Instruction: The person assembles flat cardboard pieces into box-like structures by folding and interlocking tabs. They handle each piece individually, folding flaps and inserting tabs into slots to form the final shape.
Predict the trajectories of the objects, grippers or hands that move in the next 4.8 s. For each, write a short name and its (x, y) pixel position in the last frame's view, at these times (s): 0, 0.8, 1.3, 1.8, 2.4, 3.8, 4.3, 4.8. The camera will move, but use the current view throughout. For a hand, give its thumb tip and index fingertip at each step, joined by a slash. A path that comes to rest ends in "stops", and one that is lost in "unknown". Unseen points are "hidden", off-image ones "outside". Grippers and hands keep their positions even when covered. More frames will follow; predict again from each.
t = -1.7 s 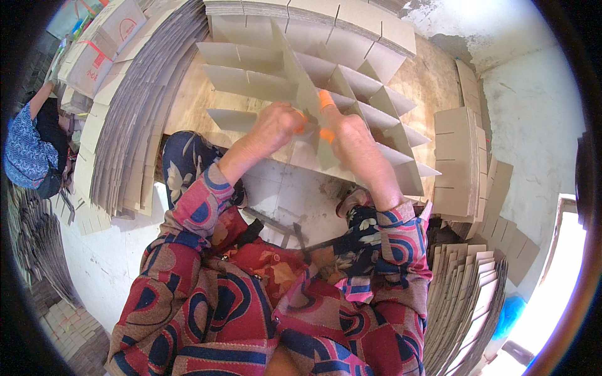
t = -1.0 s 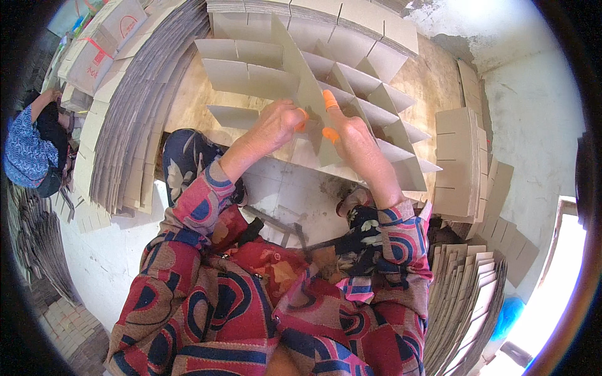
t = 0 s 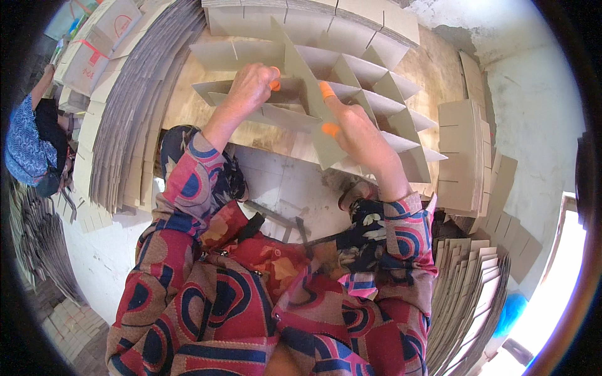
cardboard divider grid: (320, 89) (321, 97) (338, 102) (338, 102) (338, 102) (327, 80) (316, 76) (300, 81)
short slotted cardboard strip: (303, 83) (309, 93) (309, 95) (309, 95) (309, 95) hidden hidden hidden
short slotted cardboard strip: (456, 153) (456, 153) (456, 153) (459, 152) (522, 130) (255, 71) (248, 75) (246, 81)
left hand: (272, 82)/(274, 79) (291, 120)/(290, 117) (271, 125)/(275, 95) (257, 123)/(260, 99) (253, 118)/(252, 94) (253, 112)/(255, 107) (249, 110)/(253, 108) (257, 110)/(260, 94)
right hand: (331, 125)/(327, 85) (329, 142)/(333, 105) (461, 165)/(477, 160) (466, 174)/(474, 175) (501, 160)/(506, 163) (291, 82)/(298, 51) (283, 85)/(279, 63) (282, 89)/(280, 85)

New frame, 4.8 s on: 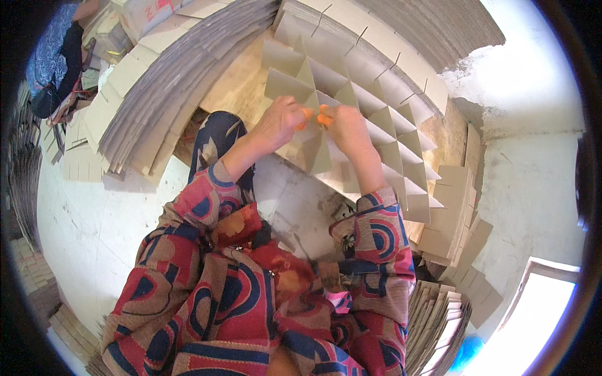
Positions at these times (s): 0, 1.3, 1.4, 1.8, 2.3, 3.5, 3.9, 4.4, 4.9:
cardboard divider grid: (356, 118) (338, 71) (312, 30) (155, 34) (233, 30) (233, 30) hidden hidden hidden
left hand: (304, 126)/(313, 114) (298, 83)/(306, 70) (244, 52)/(253, 33) (156, 43)/(148, 32) (256, 120)/(252, 97) (238, 119)/(238, 100) (244, 120)/(240, 100) (232, 115)/(237, 99) (233, 118)/(238, 103)
right hand: (332, 117)/(331, 112) (402, 149)/(427, 124) (413, 169)/(442, 137) (388, 359)/(401, 339) (383, 372)/(395, 356) (425, 362)/(453, 340) (461, 281)/(473, 269) (449, 233)/(458, 235) (453, 235)/(456, 238)

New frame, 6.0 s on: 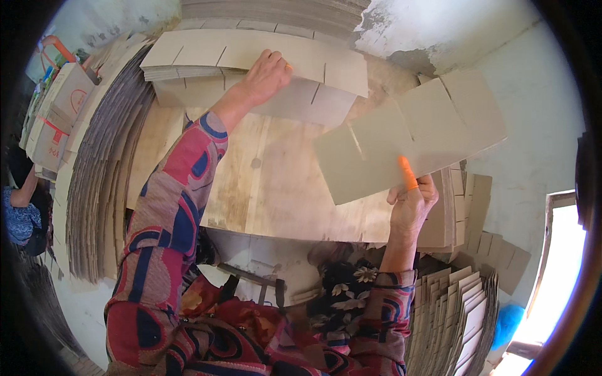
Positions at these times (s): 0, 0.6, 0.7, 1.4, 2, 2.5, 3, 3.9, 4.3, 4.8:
short slotted cardboard strip: (409, 136) (392, 130) (395, 130) (417, 123) (415, 117) (403, 110) (390, 106) (395, 108) (401, 121) (394, 122)
long slotted cardboard strip: (252, 52) (250, 57) (253, 57) (247, 99) (249, 131) (261, 168) (263, 167) (271, 178) (281, 199) (282, 197)
long slotted cardboard strip: hidden hidden hidden (251, 56) (251, 56) (251, 56) (250, 57) (256, 102) (255, 139) (271, 171)
left hand: (279, 76)/(280, 69) (286, 72)/(275, 66) (290, 71)/(290, 66) (288, 115)/(299, 102) (293, 169)/(301, 157) (308, 113)/(298, 80) (279, 77)/(290, 66) (301, 132)/(310, 120) (307, 176)/(322, 160) (317, 156)/(317, 114)
right hand: (408, 172)/(404, 162) (377, 160)/(377, 156) (380, 159)/(380, 155) (380, 159)/(379, 159) (372, 161)/(373, 153) (362, 161)/(361, 156) (350, 157)/(350, 160) (357, 170)/(355, 160) (384, 169)/(380, 150) (376, 176)/(379, 161)

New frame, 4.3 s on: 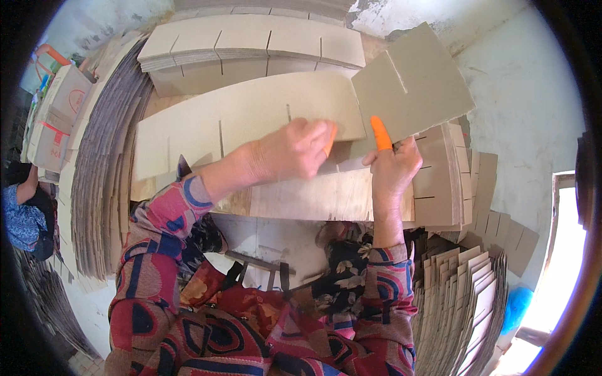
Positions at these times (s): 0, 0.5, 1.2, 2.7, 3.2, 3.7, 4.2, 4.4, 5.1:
short slotted cardboard strip: (400, 92) (394, 95) (382, 92) (351, 132) (355, 171) stops
long slotted cardboard strip: (282, 179) (284, 177) (290, 181) (285, 192) (278, 173) (278, 173) (278, 173) (283, 179) (283, 187)
long slotted cardboard strip: (249, 115) (268, 147) (269, 142) (287, 173) (291, 162) stops
long slotted cardboard strip: (246, 34) (246, 34) (247, 38) (267, 126) (255, 123) stops
short slotted cardboard strip: (433, 180) (433, 180) (433, 180) (433, 180) (433, 180) (433, 180) (433, 180) (442, 173) (365, 181)
left hand: (307, 153)/(321, 135) (316, 133)/(314, 90) (284, 57)/(285, 52) (307, 137)/(310, 124) (329, 155)/(325, 106) (329, 160)/(322, 110) (268, 178)/(270, 159) (266, 188)/(268, 173) (277, 197)/(279, 186)
right hand: (386, 144)/(381, 124) (378, 151)/(380, 135) (366, 139)/(368, 132) (365, 148)/(367, 147) (425, 158)/(436, 151) (434, 196)/(454, 187) (448, 191)/(453, 186) (455, 191)/(458, 188) (383, 202)/(407, 163)

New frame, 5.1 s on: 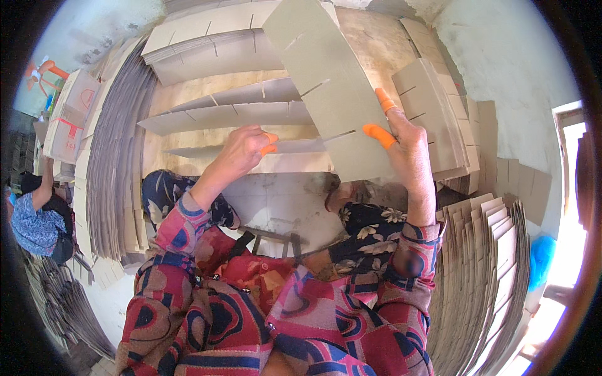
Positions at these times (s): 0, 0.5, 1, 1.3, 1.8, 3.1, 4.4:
long slotted cardboard strip: (259, 115) (259, 115) (262, 120) (261, 120) (261, 121) (231, 113) (231, 113)
long slotted cardboard strip: (249, 94) (249, 94) (249, 94) (249, 94) (249, 94) (241, 90) (237, 87)
short slotted cardboard strip: (329, 89) (308, 96) (302, 95) (301, 96) (294, 96) (277, 100) (292, 113)
left hand: (274, 150)/(274, 139) (273, 149)/(272, 139) (245, 119)/(251, 112) (250, 118)/(250, 111) (251, 116)/(252, 110) (231, 85)/(234, 80) (274, 143)/(274, 130)
right hand: (369, 131)/(382, 89) (348, 132)/(348, 94) (346, 131)/(343, 95) (342, 131)/(341, 93) (347, 134)/(335, 97) (322, 131)/(308, 101) (331, 134)/(325, 127)

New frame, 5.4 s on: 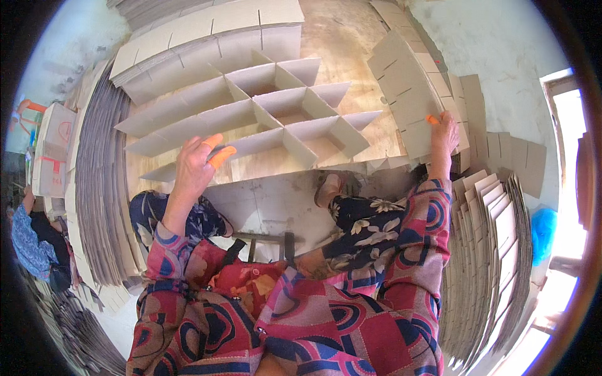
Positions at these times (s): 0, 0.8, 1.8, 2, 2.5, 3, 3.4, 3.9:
long slotted cardboard strip: (259, 143) (239, 150) (235, 150) (235, 150) (230, 148) (232, 146) (238, 145) (252, 139)
short slotted cardboard strip: (403, 92) (219, 100) (201, 113) (199, 117) (201, 116) (209, 120) (214, 120) (212, 124)
left hand: (229, 154)/(219, 137) (221, 155)/(218, 147) (224, 153)/(222, 144) (225, 152)/(223, 144) (221, 149)/(221, 142) (224, 145)/(224, 139) (227, 149)/(223, 132) (208, 156)/(193, 131)
right hand: (433, 118)/(441, 115) (268, 118)/(264, 79) (248, 124)/(232, 94) (247, 126)/(230, 108) (252, 126)/(228, 109) (246, 138)/(228, 118) (248, 147)/(235, 118) (423, 117)/(436, 105)

